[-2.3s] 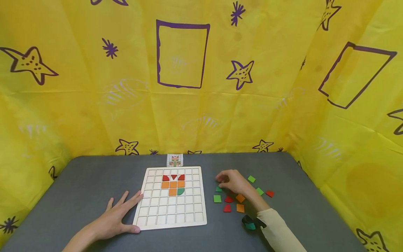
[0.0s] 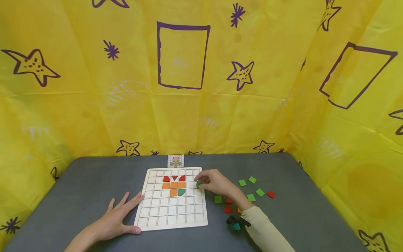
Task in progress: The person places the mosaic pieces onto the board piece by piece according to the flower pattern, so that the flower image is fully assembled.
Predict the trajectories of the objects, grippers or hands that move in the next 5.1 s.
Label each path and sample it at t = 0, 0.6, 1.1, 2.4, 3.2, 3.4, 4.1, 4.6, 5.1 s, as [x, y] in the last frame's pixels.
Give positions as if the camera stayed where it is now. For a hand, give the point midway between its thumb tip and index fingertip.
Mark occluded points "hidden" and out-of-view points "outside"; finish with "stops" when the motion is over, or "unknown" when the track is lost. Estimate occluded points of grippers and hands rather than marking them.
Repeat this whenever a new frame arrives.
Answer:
dark green quarter-circle tile: [199, 184] [185, 187] [177, 190] [165, 191] stops
right hand: [194, 186] [180, 191] [173, 193] [161, 191] [161, 194] [161, 194] [162, 193] [165, 190] [189, 182]

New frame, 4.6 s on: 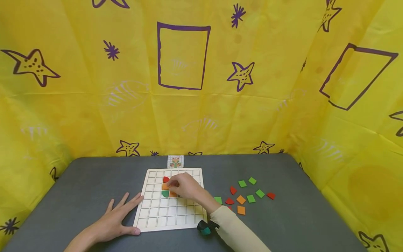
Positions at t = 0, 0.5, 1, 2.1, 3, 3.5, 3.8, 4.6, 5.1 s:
light green square tile: [252, 181] [252, 181] [252, 181] [252, 181] [253, 181] [240, 177] [234, 178] [214, 181] [200, 185]
right hand: [165, 191] [189, 183] [220, 178] [249, 183] [250, 179] [238, 176] [232, 176] [211, 180] [197, 185]

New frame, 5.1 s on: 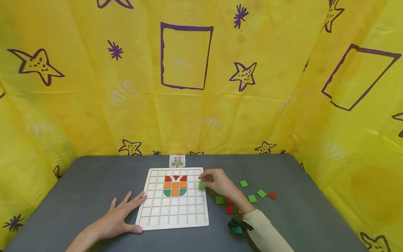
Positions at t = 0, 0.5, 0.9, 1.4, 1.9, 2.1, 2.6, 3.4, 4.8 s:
light green square tile: [202, 185] [192, 190] [182, 193] [174, 199] stops
right hand: [199, 184] [188, 189] [178, 193] [169, 199] [170, 200] [171, 200] [176, 198] [221, 187] [226, 188]

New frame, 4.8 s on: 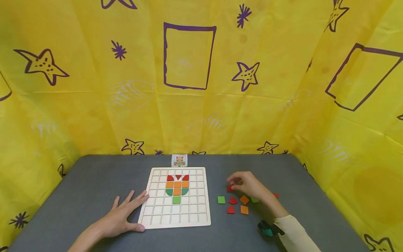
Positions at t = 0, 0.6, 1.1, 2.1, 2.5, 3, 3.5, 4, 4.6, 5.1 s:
red quarter-circle tile: [230, 189] [219, 190] [204, 192] [185, 200] stops
right hand: [228, 188] [216, 188] [200, 191] [181, 198] [181, 199] [181, 199] [181, 200] [186, 199] [212, 191] [228, 200]

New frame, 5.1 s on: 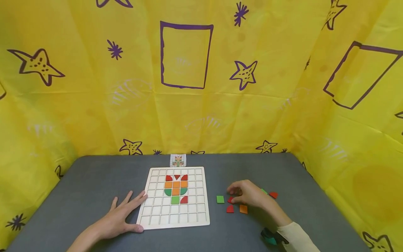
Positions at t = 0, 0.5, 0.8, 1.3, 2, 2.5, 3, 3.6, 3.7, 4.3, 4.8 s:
red quarter-circle tile: [230, 200] [230, 199] [229, 199] [230, 197] [229, 194] [224, 189] [211, 189] [191, 190] [188, 190] [172, 195] [166, 200]
right hand: [227, 199] [227, 201] [224, 201] [225, 198] [224, 197] [219, 191] [206, 189] [186, 190] [183, 190] [166, 197] [160, 200]

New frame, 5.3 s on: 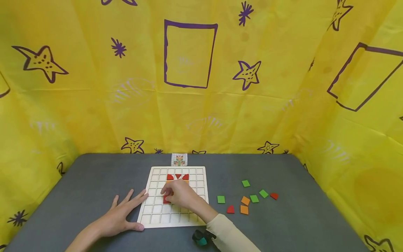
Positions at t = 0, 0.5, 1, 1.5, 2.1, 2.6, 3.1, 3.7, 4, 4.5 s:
light green square tile: [221, 200] [221, 200] [221, 200] [221, 200] [221, 200] [221, 200] [221, 199] [221, 199] [215, 196] [203, 196]
right hand: [160, 199] [160, 199] [160, 198] [176, 188] [203, 188] [218, 196] [217, 201] [216, 199] [211, 195] [198, 194]

